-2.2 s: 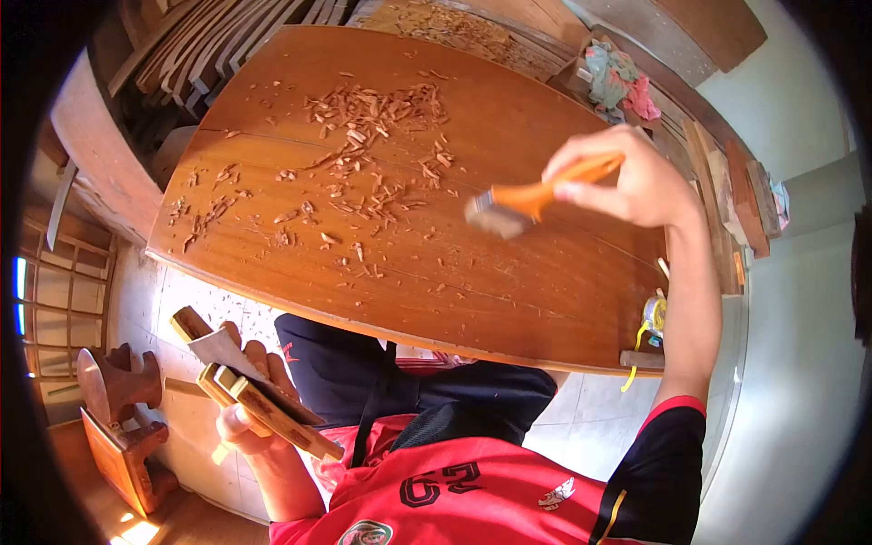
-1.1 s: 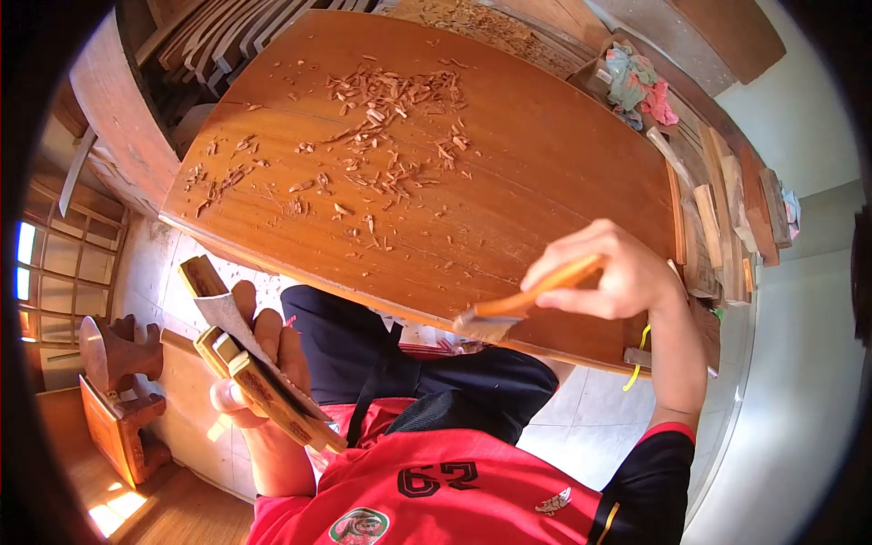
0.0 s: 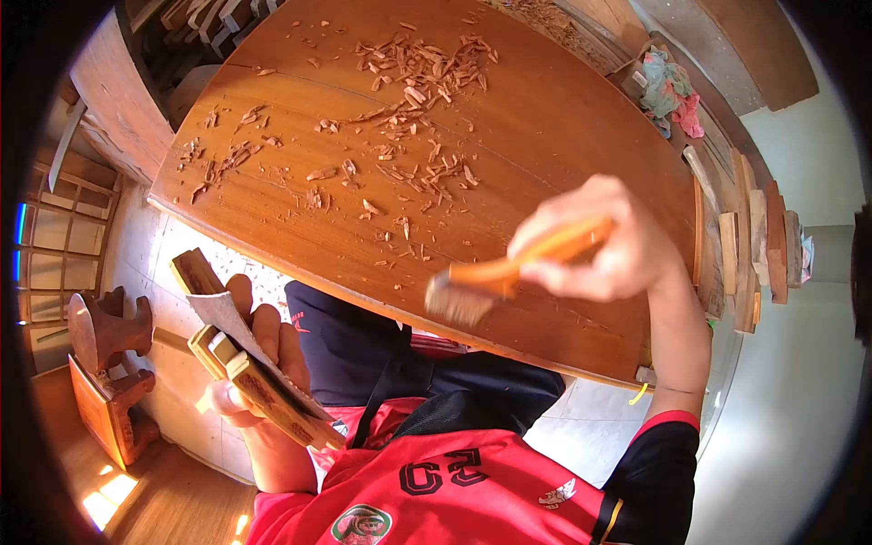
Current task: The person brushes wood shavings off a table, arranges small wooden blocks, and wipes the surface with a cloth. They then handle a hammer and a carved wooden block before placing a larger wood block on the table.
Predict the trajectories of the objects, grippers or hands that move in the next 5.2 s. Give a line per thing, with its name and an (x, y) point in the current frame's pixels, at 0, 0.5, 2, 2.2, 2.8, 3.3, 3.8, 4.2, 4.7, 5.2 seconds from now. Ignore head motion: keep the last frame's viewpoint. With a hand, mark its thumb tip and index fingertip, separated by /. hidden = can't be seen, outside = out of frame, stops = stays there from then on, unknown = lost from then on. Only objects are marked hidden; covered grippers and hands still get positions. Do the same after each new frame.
orange-handled paintbrush: (507, 271) outside (441, 16) (434, 22) (678, 62) (550, 227) (435, 124) outside (544, 32) (604, 176)
bundle of wooden sticks with sandpaper: (248, 357) (235, 348) (237, 314) (246, 324) (231, 291) (208, 348) (192, 342) (186, 317) (209, 338) (204, 342)
wood shavings: (411, 106) (411, 106) (406, 86) (406, 87) (404, 87) (404, 87) (403, 78) (226, 159) stops
left hand: (231, 386)/(222, 308) (224, 378)/(219, 302) (220, 335)/(226, 258) (226, 344)/(233, 240) (211, 284)/(207, 227) (185, 377)/(178, 296) (179, 366)/(178, 282) (171, 343)/(177, 260) (188, 364)/(193, 259) (180, 359)/(181, 268)
right hand: (533, 264)/(525, 252) outside (442, 37)/(441, 28) (441, 33)/(443, 26) (663, 65)/(665, 68) (606, 273)/(581, 236) (463, 120)/(450, 111) outside (565, 17)/(554, 23) (622, 151)/(608, 155)

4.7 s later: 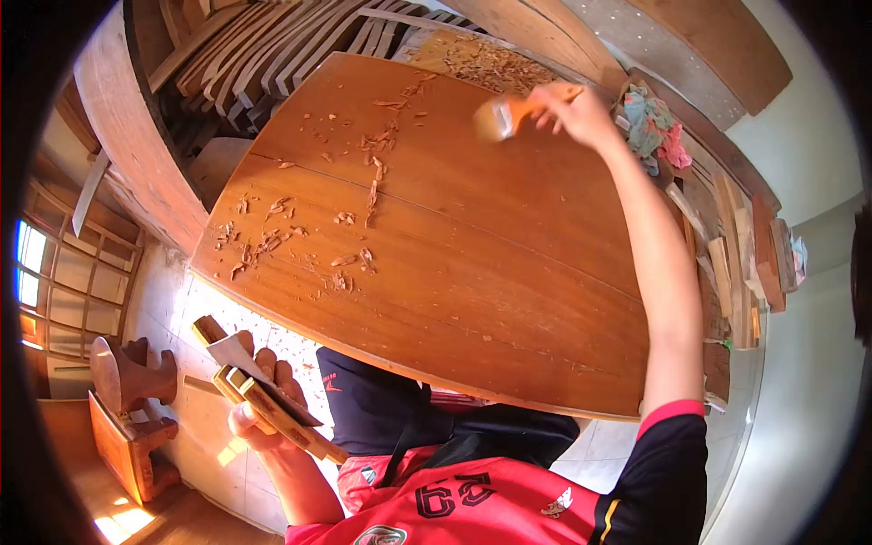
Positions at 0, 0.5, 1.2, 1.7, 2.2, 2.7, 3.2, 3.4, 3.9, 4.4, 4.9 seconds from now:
orange-handled paintbrush: (519, 109) (575, 241) (584, 130) (356, 348) (401, 139) (493, 54) (534, 76) (442, 98) (325, 195) (444, 73) (503, 73)
bundle of wooden sticks with sandpaper: (259, 390) (253, 393) (261, 411) (245, 415) (245, 383) (249, 372) (245, 400) (253, 393) (246, 414) (252, 403) (245, 443)
left hand: (243, 408)/(243, 329) (234, 405)/(231, 334) (243, 428)/(235, 348) (230, 434)/(219, 364) (236, 395)/(230, 335) (238, 380)/(236, 330) (246, 418)/(235, 345) (250, 411)/(242, 354) (248, 441)/(222, 361) (256, 432)/(224, 345) (247, 476)/(208, 377)
right hand: (534, 93)/(527, 98) (587, 218)/(578, 222) (591, 123)/(586, 124) (379, 345)/(367, 333) (417, 111)/(414, 122) (496, 48)/(496, 48) (539, 70)/(540, 70) (470, 99)/(462, 95) (347, 173)/(341, 180) (472, 76)/(465, 69) (514, 66)/(510, 67)

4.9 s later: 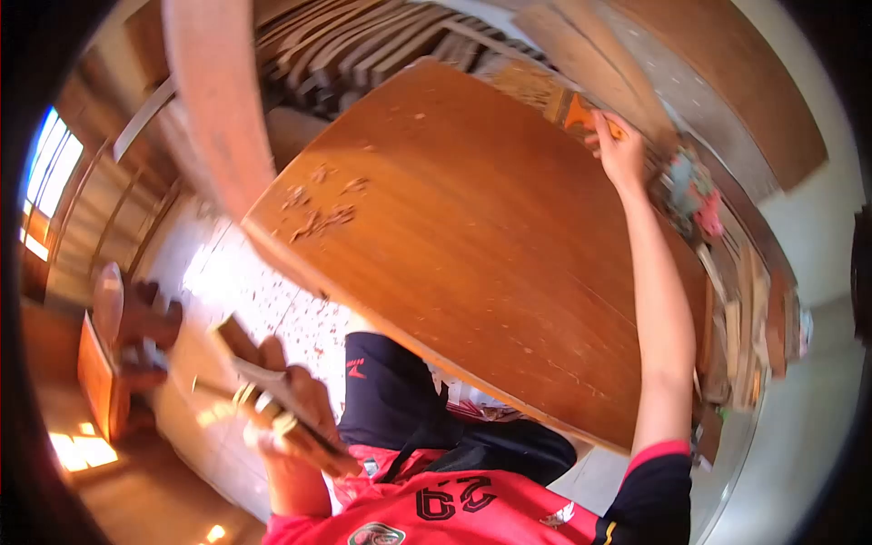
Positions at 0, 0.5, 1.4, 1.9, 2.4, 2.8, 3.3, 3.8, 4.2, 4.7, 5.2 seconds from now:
orange-handled paintbrush: (583, 117) (312, 255) (348, 218) (351, 139) (450, 68) (477, 46) (452, 111) (320, 169) (414, 74) (338, 154) (365, 216)
bundle of wooden sticks with sandpaper: (283, 402) (341, 411) (399, 406) (376, 412) (355, 392) (337, 380) (339, 369) (270, 344) (254, 358) (402, 435) (436, 452)
left hand: (277, 438)/(258, 327) (332, 433)/(339, 381) (398, 426)/(415, 373) (371, 437)/(391, 375) (347, 409)/(369, 362) (328, 395)/(344, 347) (330, 379)/(346, 336) (262, 348)/(272, 311) (248, 363)/(258, 321) (411, 458)/(427, 397) (442, 482)/(472, 413)
right hand: (595, 114)/(589, 113) (334, 250)/(327, 242) (388, 214)/(376, 205) (365, 125)/(362, 130) (470, 60)/(465, 64) (490, 40)/(487, 42) (465, 83)/(465, 96) (344, 152)/(337, 152) (427, 52)/(426, 63) (363, 125)/(356, 137) (410, 198)/(393, 205)

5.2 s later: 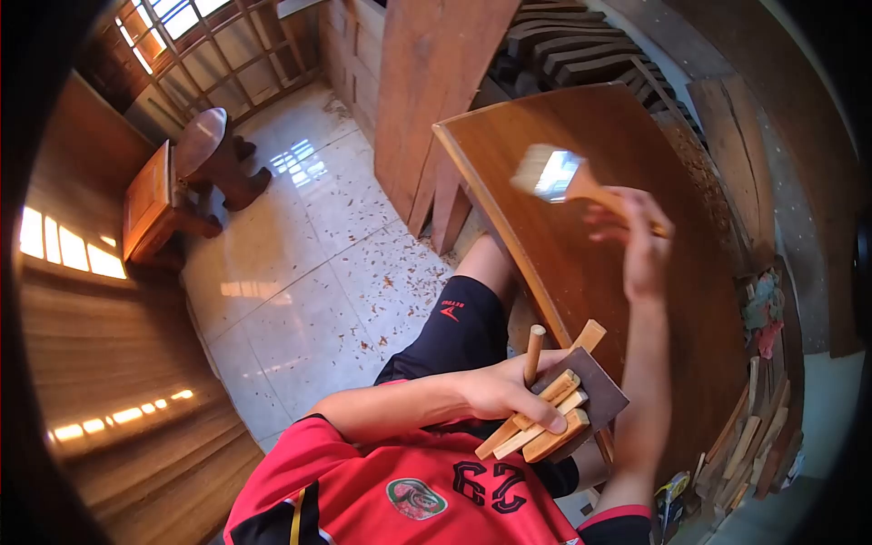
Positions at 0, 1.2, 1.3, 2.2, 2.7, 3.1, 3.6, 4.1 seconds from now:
orange-handled paintbrush: (583, 184) (724, 258) (723, 258) (634, 122) (656, 158) (650, 119) (685, 162) (705, 256)
bundle of wooden sticks with sandpaper: (556, 403) (531, 370) (525, 357) (515, 301) (494, 334) (467, 296) (462, 284) (521, 357)
left hand: (560, 430)/(594, 382) (526, 381)/(549, 353) (522, 366)/(540, 350) (513, 304)/(535, 288) (474, 337)/(502, 312) (445, 299)/(474, 277) (429, 292)/(480, 259) (512, 349)/(534, 327)
right hand: (629, 193)/(607, 189) (734, 273)/(729, 272) (731, 266)/(728, 268) (654, 127)/(646, 130) (671, 172)/(665, 162) (666, 126)/(659, 124) (703, 167)/(693, 165) (707, 265)/(703, 266)

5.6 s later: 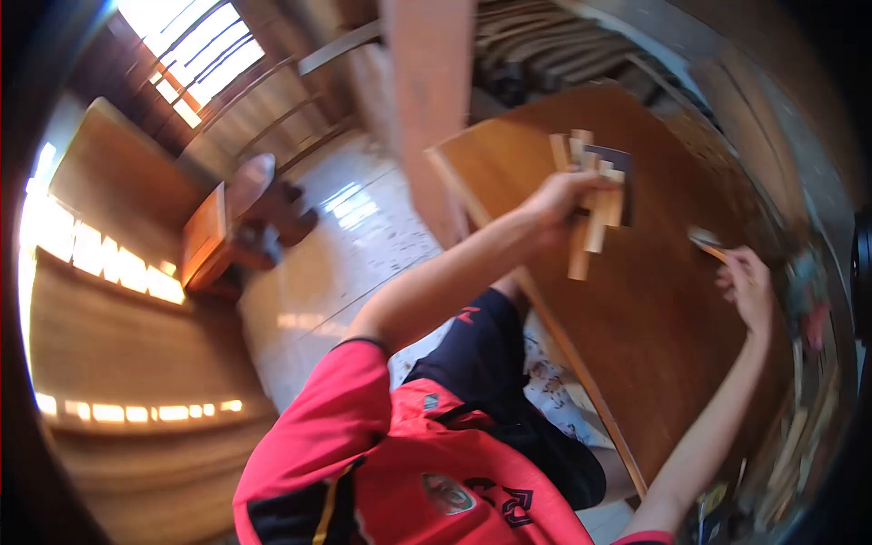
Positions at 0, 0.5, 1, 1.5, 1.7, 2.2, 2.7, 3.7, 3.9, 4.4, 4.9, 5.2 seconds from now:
orange-handled paintbrush: (714, 249) (771, 304) (731, 310) (756, 282) (760, 278) (760, 285) (763, 290) (766, 290) (765, 290) (763, 269) (684, 225) (684, 221)
bundle of wooden sticks with sandpaper: (594, 195) (551, 197) (548, 202) (595, 133) (618, 135) (621, 156) (596, 155) (589, 163) (583, 160) stops
left hand: (610, 181)/(609, 180) (568, 186)/(575, 183) (566, 191)/(560, 180) (626, 151)/(620, 131) (619, 157)/(626, 129) (621, 180)/(631, 151) (629, 188)/(624, 150) (615, 155)/(602, 149) (608, 148)/(594, 148) (587, 153)/(589, 147) (590, 137)/(586, 124) (600, 172)/(598, 152)
right hand: (731, 254)/(725, 256) (787, 296)/(779, 312) (762, 291)/(753, 310) (767, 291)/(763, 284) (769, 293)/(765, 284) (772, 295)/(768, 289) (775, 299)/(769, 294) (781, 298)/(774, 296) (780, 297)/(773, 298) (776, 282)/(769, 280) (679, 260)/(686, 243) (682, 256)/(698, 226)

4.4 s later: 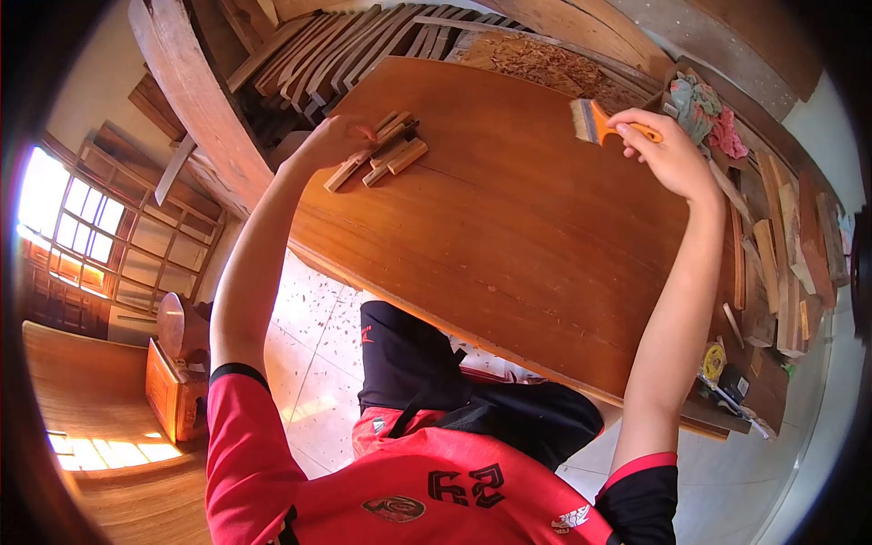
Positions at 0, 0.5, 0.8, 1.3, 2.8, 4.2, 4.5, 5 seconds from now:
orange-handled paintbrush: (606, 124) (500, 140) stops
small wooden block: (377, 174) (377, 174) (377, 174) (402, 150) (363, 205) (347, 133) (442, 210) (444, 211)
small wooden block: (407, 157) (407, 157) (407, 157) (407, 157) (372, 158) (468, 198) (458, 210) (453, 211)
left hand: (370, 143)/(373, 136) (362, 129)/(360, 117) (372, 156)/(365, 140) (421, 190)/(414, 175) (365, 218)/(352, 205) (348, 145)/(348, 135) (441, 226)/(433, 198) (447, 228)/(439, 202)
right hand: (620, 127)/(614, 130) (503, 176)/(503, 156) (505, 171)/(502, 133) (509, 169)/(507, 132) (395, 155)/(393, 150) (480, 204)/(478, 186) (468, 219)/(467, 198) (465, 222)/(465, 201)

